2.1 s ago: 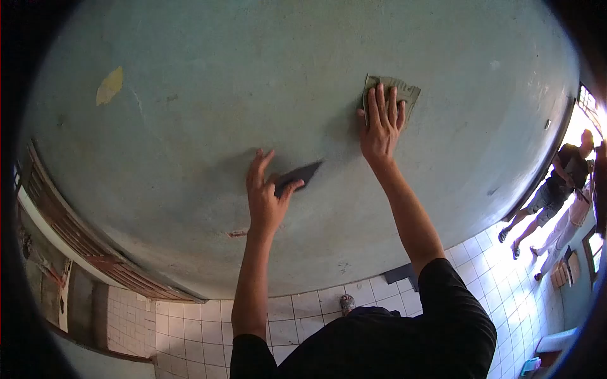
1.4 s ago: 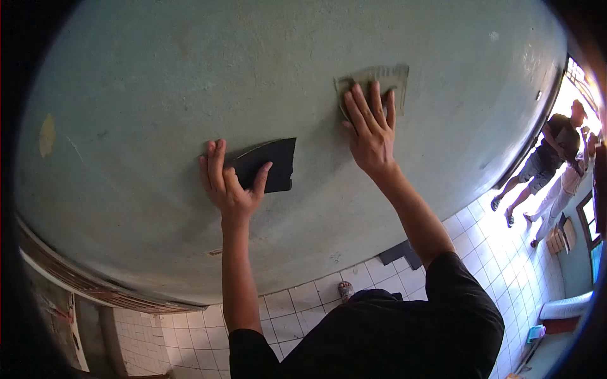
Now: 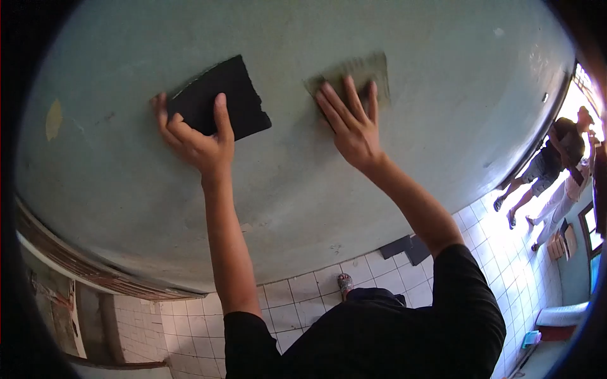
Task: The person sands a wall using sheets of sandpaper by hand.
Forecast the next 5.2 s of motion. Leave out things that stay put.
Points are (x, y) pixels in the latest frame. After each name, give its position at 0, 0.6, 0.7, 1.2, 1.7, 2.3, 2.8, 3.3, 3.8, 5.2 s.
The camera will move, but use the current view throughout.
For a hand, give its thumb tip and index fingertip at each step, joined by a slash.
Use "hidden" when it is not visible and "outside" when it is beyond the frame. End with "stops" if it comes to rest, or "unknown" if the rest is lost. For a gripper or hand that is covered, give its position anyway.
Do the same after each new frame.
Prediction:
sandpaper sheet with tan printed backing: (351, 85) (340, 83) (330, 62) (395, 26) outside (281, 8) (280, 12) (279, 14) (262, 10) (251, 6)
black sandpaper sheet with torn edge: (220, 102) (221, 105) (221, 104) (222, 105) (218, 107) (224, 77) (229, 75) (230, 75) (231, 76) (93, 160)
left hand: (221, 95)/(184, 106) (230, 97)/(190, 102) (229, 99)/(190, 104) (223, 99)/(183, 102) (221, 99)/(183, 103) (239, 68)/(230, 29) (251, 67)/(248, 28) (258, 66)/(250, 30) (248, 62)/(235, 35) (111, 150)/(80, 153)
right hand: (323, 120)/(315, 96) (315, 107)/(302, 86) (304, 88)/(288, 64) (362, 28)/(366, 4) outside (238, 75)/(234, 28) unknown

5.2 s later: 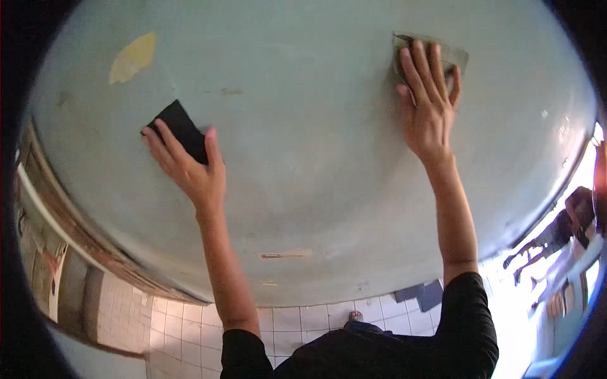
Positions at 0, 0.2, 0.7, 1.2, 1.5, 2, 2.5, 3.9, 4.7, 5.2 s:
sandpaper sheet with tan printed backing: (429, 68) (404, 149) (432, 148) (434, 155) (460, 135) (431, 177) (441, 179) (467, 156) (483, 129) (483, 161)
black sandpaper sheet with torn edge: (178, 135) (182, 139) (186, 140) (187, 142) (184, 147) (189, 155) (233, 196) (371, 216) (382, 209) (341, 234)
left hand: (210, 133)/(161, 119) (207, 136)/(161, 120) (206, 137)/(168, 121) (209, 139)/(168, 124) (202, 135)/(143, 139) (203, 133)/(155, 147) (233, 191)/(214, 184) (376, 216)/(367, 213) (390, 210)/(378, 209) (347, 235)/(337, 231)
right hand: (395, 85)/(401, 52) (368, 160)/(379, 134) (407, 143)/(420, 121) (407, 161)/(418, 141) (435, 140)/(447, 118) (412, 189)/(412, 171) (419, 185)/(424, 167) (447, 165)/(451, 147) (458, 137)/(467, 117) (463, 167)/(477, 153)

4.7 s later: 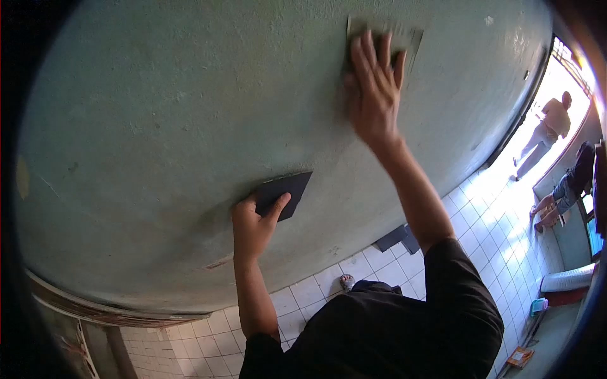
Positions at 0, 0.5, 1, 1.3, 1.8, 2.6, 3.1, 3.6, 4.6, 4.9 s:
sandpaper sheet with tan printed backing: (382, 53) (405, 94) (361, 116) (318, 150) (310, 135) (332, 98) (344, 83) (342, 62) (400, 33) (418, 50)
black sandpaper sheet with torn edge: (281, 196) (249, 236) (255, 273) (261, 264) (258, 258) (167, 130) (174, 105) (183, 89) (214, 62) (212, 61)
left hand: (287, 195)/(279, 196) (254, 235)/(245, 233) (258, 274)/(252, 274) (265, 266)/(259, 265) (258, 266)/(254, 263) (160, 120)/(118, 99) (182, 100)/(131, 91) (197, 82)/(137, 91) (223, 45)/(160, 48) (226, 46)/(167, 49)
right hand: (347, 76)/(349, 45) (378, 110)/(393, 86) (343, 140)/(349, 106) (301, 175)/(301, 146) (290, 149)/(295, 119) (324, 115)/(318, 80) (332, 101)/(328, 63) (326, 89)/(326, 47) (387, 65)/(389, 33) (398, 64)/(410, 39)

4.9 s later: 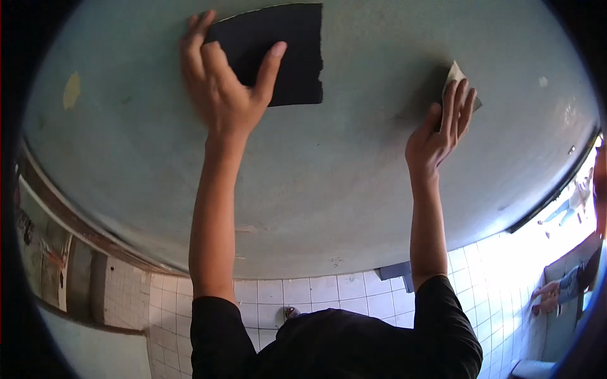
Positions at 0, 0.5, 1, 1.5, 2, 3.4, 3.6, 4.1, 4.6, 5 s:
sandpaper sheet with tan printed backing: (458, 93) (447, 90) (422, 77) (416, 121) (436, 106) (411, 162) (397, 163) (404, 124) (391, 144) (404, 126)
left hand: (282, 47)/(232, 35) (284, 48)/(232, 44) (273, 44)/(216, 28) (287, 46)/(233, 30) (283, 48)/(231, 47) (285, 51)/(233, 47) unknown
right hand: (436, 102)/(454, 80) (413, 93)/(425, 69) (399, 86)/(390, 56) (390, 126)/(389, 102) (405, 114)/(406, 88) (386, 169)/(394, 150) (371, 167)/(372, 149) (370, 129)/(375, 105) (365, 158)/(360, 136) (378, 132)/(376, 108)

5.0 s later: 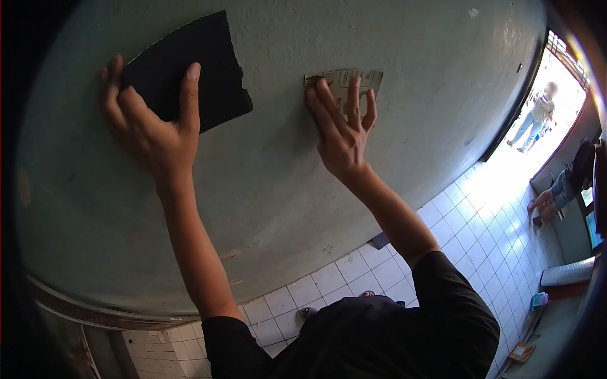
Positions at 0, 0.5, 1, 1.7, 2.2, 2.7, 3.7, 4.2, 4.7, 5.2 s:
sandpaper sheet with tan printed backing: (343, 99) (339, 140) (386, 88) (356, 87) (333, 152) (346, 97) (335, 124) (337, 123) (349, 80) (351, 182)
black sandpaper sheet with torn edge: (188, 79) (188, 77) (190, 78) (189, 78) (190, 78) (191, 73) (190, 71) (190, 71) (191, 72) (196, 100)
left hand: (202, 69)/(149, 85) (200, 69)/(147, 84) (200, 69)/(148, 82) (199, 69)/(146, 82) (201, 69)/(148, 83) (202, 64)/(149, 79) (200, 65)/(146, 56) (201, 65)/(149, 63) (204, 66)/(153, 79) (195, 96)/(157, 93)
right hand: (320, 115)/(309, 92) (317, 153)/(310, 136) (361, 94)/(366, 71) (307, 110)/(333, 70) (298, 172)/(303, 148) (306, 117)/(310, 90) (307, 139)/(300, 118) (310, 136)/(306, 117) (316, 102)/(314, 76) (352, 200)/(356, 180)

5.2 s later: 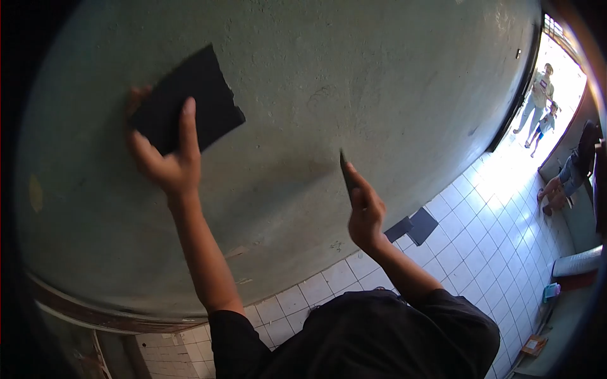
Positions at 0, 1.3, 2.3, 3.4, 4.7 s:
sandpaper sheet with tan printed backing: (346, 174) (339, 218) (335, 83) (328, 108) (321, 116)
black sandpaper sheet with torn edge: (190, 104) (332, 251) (319, 256) (273, 191) (286, 217)
left hand: (189, 100)/(155, 101) (328, 244)/(317, 235) (319, 254)/(315, 252) (268, 194)/(264, 191) (287, 219)/(283, 219)
right hand: (349, 192)/(351, 172) (339, 222)/(341, 218) (328, 100)/(312, 75) (307, 119)/(304, 95) (307, 127)/(292, 105)

